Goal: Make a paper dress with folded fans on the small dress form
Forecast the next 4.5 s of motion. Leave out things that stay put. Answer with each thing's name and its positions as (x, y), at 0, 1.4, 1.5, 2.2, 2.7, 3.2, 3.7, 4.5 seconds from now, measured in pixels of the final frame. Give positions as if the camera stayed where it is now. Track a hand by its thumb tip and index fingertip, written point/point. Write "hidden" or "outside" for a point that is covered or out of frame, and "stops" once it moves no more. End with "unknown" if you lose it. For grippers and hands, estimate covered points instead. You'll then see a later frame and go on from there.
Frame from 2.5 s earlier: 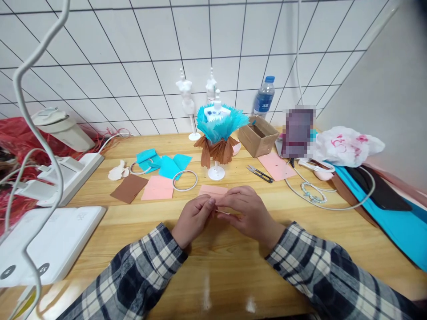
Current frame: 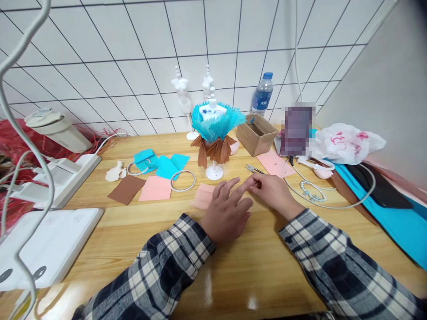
left hand: (247, 214)/(250, 210) (210, 203)/(206, 197) (207, 202)/(198, 196) (177, 189)/(192, 189) (183, 186)/(201, 189) (213, 229)/(214, 215) (219, 229)/(218, 211) (215, 214)/(214, 205)
right hand: (249, 186)/(248, 185) (246, 182)/(244, 182) (241, 187)/(238, 185) (273, 144)/(271, 142) (278, 139)/(279, 122) (221, 195)/(223, 188) (243, 186)/(237, 188) (243, 189)/(239, 190)

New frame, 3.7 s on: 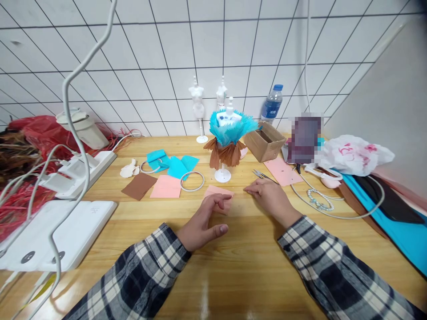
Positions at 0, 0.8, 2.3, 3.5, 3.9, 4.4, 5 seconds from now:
pink paper square pleated into a fan: (220, 197) (220, 197) (222, 208) (220, 197) (223, 197) (232, 196) (233, 196)
left hand: (230, 227)/(228, 210) (224, 214)/(223, 205) (216, 208)/(221, 202) (224, 220)/(223, 218) (221, 217)/(220, 219) (225, 219)/(222, 221) (222, 214)/(221, 219)
right hand: (250, 190)/(244, 191) (251, 192)/(246, 193) (238, 222)/(228, 219) (229, 221)/(226, 215) (228, 217)/(228, 219) (231, 215)/(231, 219) (230, 212)/(229, 216)

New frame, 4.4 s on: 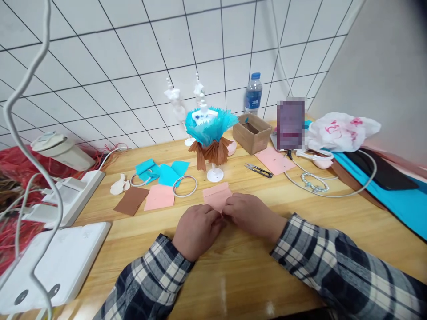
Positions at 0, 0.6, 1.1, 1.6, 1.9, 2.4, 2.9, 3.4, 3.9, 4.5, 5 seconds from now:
right hand: (227, 214)/(228, 218) (227, 211)/(226, 215) (227, 210)/(228, 214) (227, 211)/(229, 214) (227, 211)/(229, 214) (227, 211)/(227, 214) (226, 211)/(223, 208) (226, 210)/(222, 206) (226, 210)/(226, 210) (229, 210)/(229, 213) (229, 210)/(229, 212)

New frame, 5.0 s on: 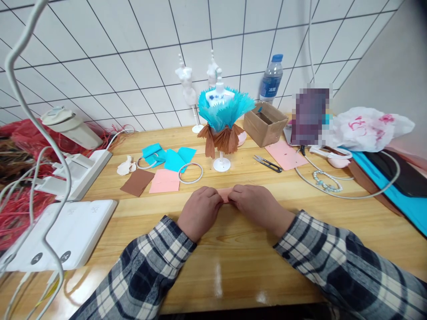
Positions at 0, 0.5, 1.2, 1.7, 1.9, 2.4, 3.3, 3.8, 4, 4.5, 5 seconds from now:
pink paper square pleated into a fan: (225, 195) (225, 198) (225, 200) (226, 200) (226, 201) (227, 196) (229, 192) (230, 194) (231, 194) (227, 189) (224, 186)
left hand: (222, 201)/(222, 204) (222, 201)/(222, 204) (223, 201)/(222, 204) (225, 204)/(227, 199) (222, 201)/(226, 202) (217, 197)/(220, 202) (218, 195)/(221, 198) (220, 196)/(222, 199) (220, 196)/(222, 198) (217, 193)/(219, 195) (214, 191)/(215, 193)
right hand: (233, 200)/(233, 202) (234, 200)/(234, 203) (231, 199)/(232, 202) (232, 202)/(232, 202) (232, 202)/(232, 203) (228, 197)/(228, 182) (232, 189)/(231, 174) (238, 180)/(235, 174) (235, 186)/(235, 190) (242, 173)/(235, 181) (233, 186)/(234, 197)

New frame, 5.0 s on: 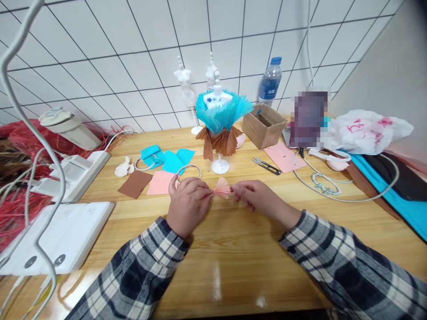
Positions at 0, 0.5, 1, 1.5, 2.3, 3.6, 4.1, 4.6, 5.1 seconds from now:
pink paper square pleated into a fan: (222, 188) (221, 188) (225, 189) (225, 190) (224, 190) (224, 189) (247, 255) (243, 239) (221, 186)
left hand: (212, 193)/(213, 196) (210, 191)/(212, 194) (214, 195)/(217, 196) (214, 195)/(216, 197) (215, 195)/(216, 198) (212, 194)/(215, 196) (230, 235)/(241, 249) (224, 222)/(236, 229) (212, 193)/(211, 198)
right hand: (231, 189)/(232, 200) (236, 185)/(239, 198) (227, 194)/(232, 198) (232, 190)/(233, 193) (232, 189)/(234, 194) (233, 189)/(237, 198) (223, 214)/(224, 222) (232, 195)/(233, 209) (256, 179)/(255, 179)

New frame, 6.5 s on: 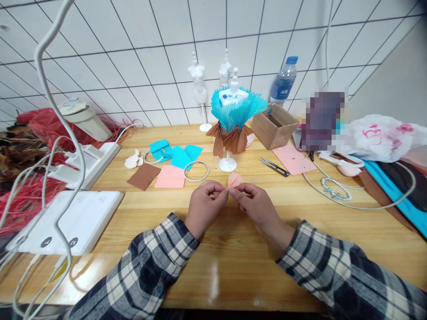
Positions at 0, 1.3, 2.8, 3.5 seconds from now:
pink paper square pleated into a fan: (234, 182) (235, 187) (233, 189) (237, 196)
right hand: (230, 189)/(232, 195) (228, 198)/(229, 196) (234, 202)/(239, 206) (237, 194)/(234, 198)

